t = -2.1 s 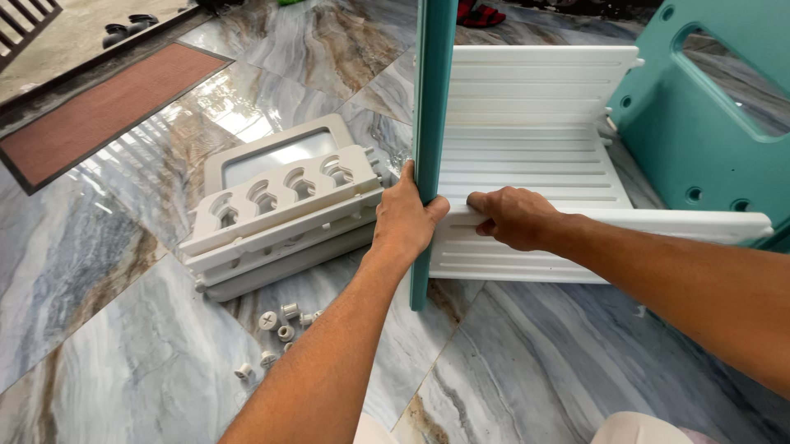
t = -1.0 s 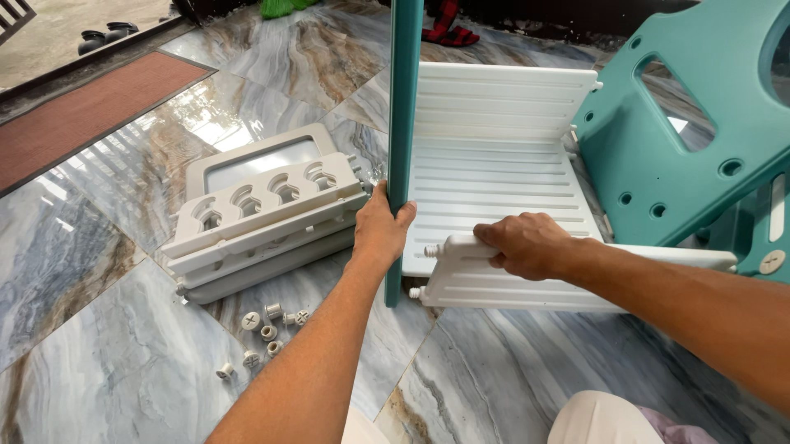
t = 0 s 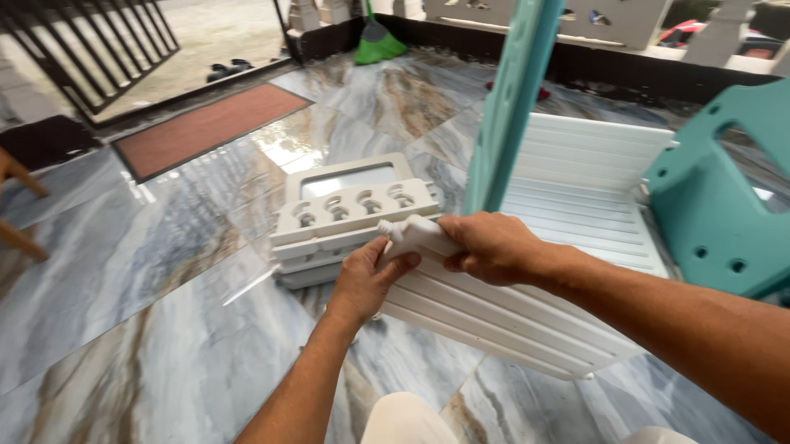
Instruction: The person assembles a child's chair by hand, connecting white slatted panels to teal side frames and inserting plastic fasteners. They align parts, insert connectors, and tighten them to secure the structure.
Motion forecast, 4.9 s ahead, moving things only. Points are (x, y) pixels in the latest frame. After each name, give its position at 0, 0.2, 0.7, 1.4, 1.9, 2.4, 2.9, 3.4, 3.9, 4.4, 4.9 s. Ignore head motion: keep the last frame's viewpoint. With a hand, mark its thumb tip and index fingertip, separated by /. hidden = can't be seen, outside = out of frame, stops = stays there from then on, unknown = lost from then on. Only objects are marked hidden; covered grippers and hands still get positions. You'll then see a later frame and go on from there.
white slatted panel: (500, 308) (423, 293) (271, 272) (348, 217) (370, 197) stops
teal side frame with attached white panels: (509, 117) (509, 117) (509, 117) (509, 117) (509, 117) (509, 117) (509, 117) (509, 117) (500, 169) (507, 166) (533, 176)
left hand: (419, 255)/(407, 251) (347, 237)/(338, 238) (111, 251)/(138, 273) (249, 211)/(254, 224) (302, 232)/(297, 236) (302, 244)/(294, 243) (313, 237)/(313, 225) (473, 255)/(472, 257) (467, 261)/(471, 271) (472, 265)/(471, 277) (493, 284)/(498, 296)
right hand: (448, 265)/(448, 242) (396, 248)/(396, 228) (425, 237)/(438, 205) (417, 222)/(412, 227) (425, 203)/(423, 207) (421, 216)/(416, 224) (415, 237)/(412, 241) (486, 289)/(493, 304) (483, 236)/(505, 236) (485, 220)/(493, 234) (513, 251)/(520, 271)

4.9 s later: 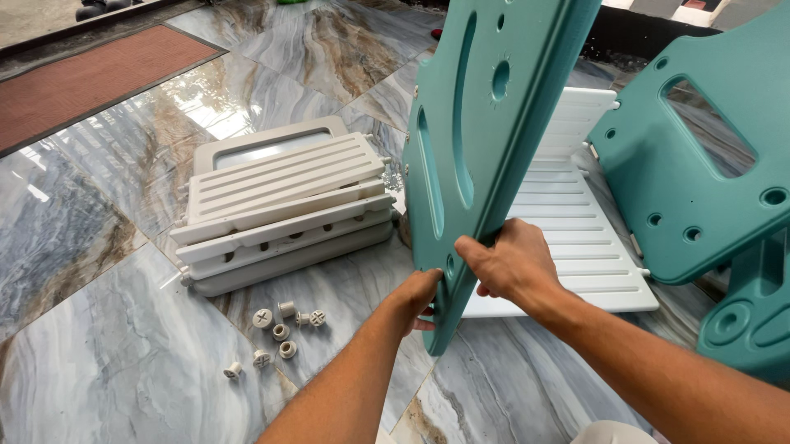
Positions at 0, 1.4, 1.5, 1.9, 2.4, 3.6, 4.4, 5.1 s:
teal side frame with cutouts: (697, 160) (697, 160) (697, 160) (697, 160) outside outside hidden hidden
teal side frame with attached white panels: (488, 154) (445, 81) stops
left hand: (442, 271)/(448, 281) (719, 182)/(694, 142) (768, 160)/(747, 121) outside outside outside unknown
right hand: (465, 243)/(473, 265) (714, 186)/(702, 175) (776, 157)/(765, 146) outside outside unknown

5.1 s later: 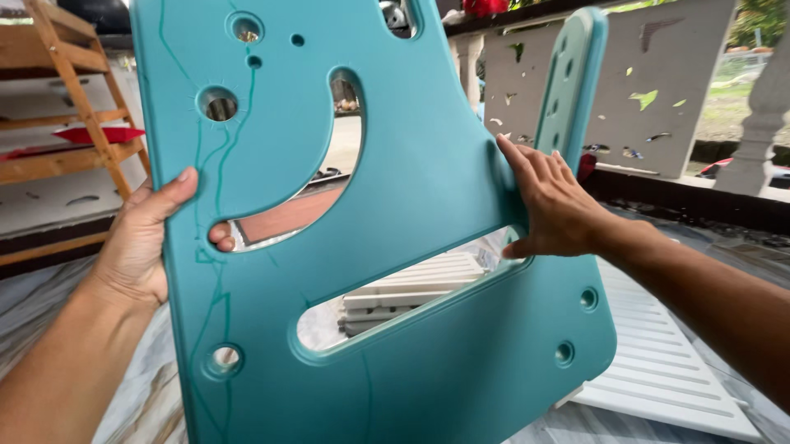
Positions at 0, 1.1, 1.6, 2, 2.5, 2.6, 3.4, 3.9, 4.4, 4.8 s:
teal side frame with cutouts: (370, 228) (372, 296) (399, 294) (399, 294) (391, 287) stops
teal side frame with attached white panels: (570, 92) (570, 92) (570, 92) (570, 92) (570, 92) (570, 92) (531, 249) (564, 253) (551, 280) (550, 284)
left hand: (192, 169)/(211, 171) (303, 306)/(286, 307) (333, 300)/(322, 302) (336, 301)/(327, 297) (392, 304)/(390, 292) (411, 304)/(409, 291) (553, 325)/(541, 325) (612, 345)/(609, 338) (502, 350)/(508, 346) (506, 347)/(507, 347)
right hand: (507, 253)/(506, 133) (430, 299)/(429, 271) (448, 294)/(447, 272) (451, 297)/(450, 274) (425, 295)/(435, 279) (428, 296)/(438, 280) (570, 290)/(588, 275) (543, 300)/(528, 282) (540, 348)/(549, 331) (542, 340)/(551, 321)

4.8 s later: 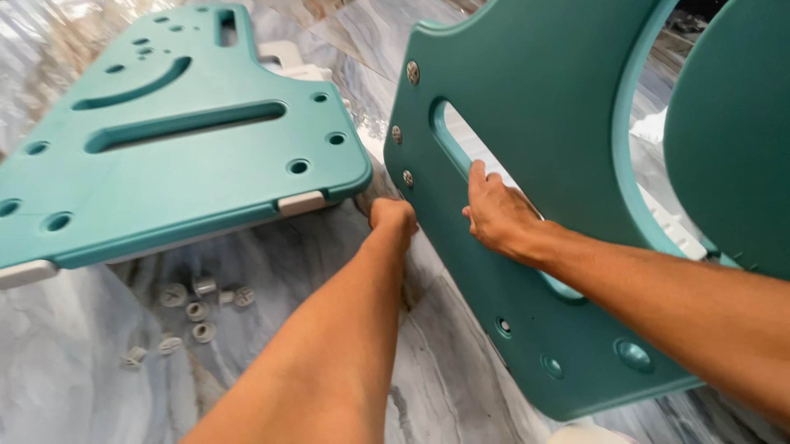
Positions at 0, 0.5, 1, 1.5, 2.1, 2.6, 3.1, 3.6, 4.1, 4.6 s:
teal side frame with attached white panels: (580, 185) (589, 191) (619, 196) (621, 193) (615, 200) (614, 202) (613, 205) (614, 206) (611, 205) (599, 208)
cross-head plastic screw cap: (409, 179) (450, 172) (446, 183) (443, 183) (452, 187) (447, 185) (448, 180) (453, 180) hidden hidden
left hand: (406, 204)/(406, 201) (412, 172)/(402, 160) (415, 167)/(410, 177) (406, 166)/(414, 181) (401, 164)/(414, 186) (396, 167)/(408, 179) (401, 166)/(410, 180) (410, 167)/(410, 172) (399, 153)/(403, 155) (399, 133)/(397, 137)
right hand: (468, 212)/(483, 179) (490, 224)/(486, 159) (474, 212)/(492, 155) stops

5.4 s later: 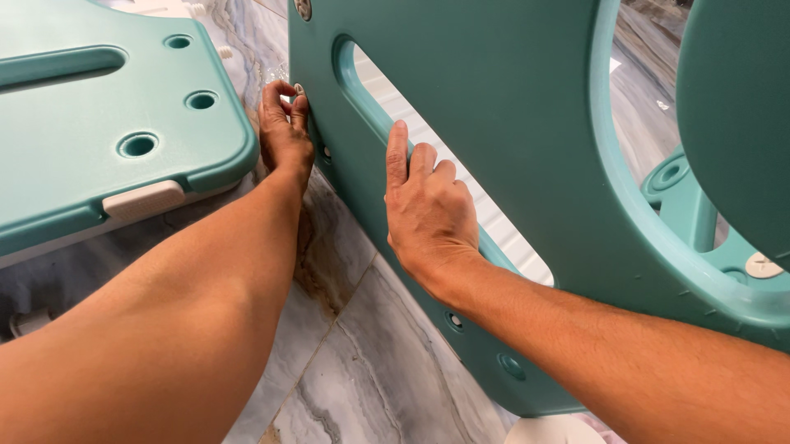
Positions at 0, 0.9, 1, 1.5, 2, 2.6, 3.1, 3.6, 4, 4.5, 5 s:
left hand: (304, 99)/(295, 97) (301, 96)/(292, 113) (298, 87)/(292, 97) (295, 84)/(285, 92) (283, 101)/(296, 111) (301, 81)/(284, 105) (290, 73)/(286, 98) (286, 70)/(292, 102) (287, 82)/(293, 98) (297, 9)/(298, 24) (306, 1)/(297, 23)
right hand: (400, 201)/(407, 124) (393, 198)/(405, 125) (395, 200)/(404, 127) (393, 201)/(404, 125) (392, 200)/(405, 125) (389, 200)/(407, 124) (394, 200)/(408, 126) (391, 199)/(406, 123) (393, 197)/(405, 122) (395, 198)/(404, 125) (416, 209)/(405, 127)

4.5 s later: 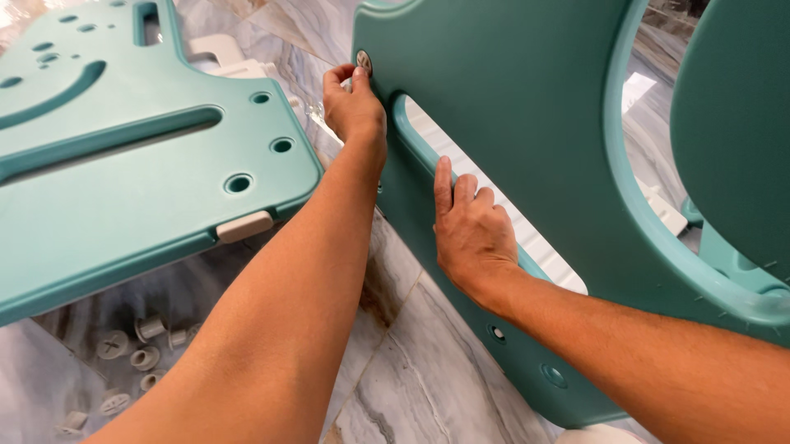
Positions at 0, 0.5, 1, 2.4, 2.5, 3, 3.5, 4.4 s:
left hand: (358, 64)/(357, 75) (366, 57)/(357, 73) (369, 55)/(362, 74) (367, 68)/(362, 77) (372, 72)/(367, 80) (372, 60)/(365, 79) (373, 58)/(362, 68) (365, 45)/(362, 68)
right hand: (441, 222)/(450, 159) (460, 232)/(451, 161) (462, 241)/(456, 164) (438, 228)/(452, 158) (441, 227)/(453, 158) (458, 232)/(454, 159) stops

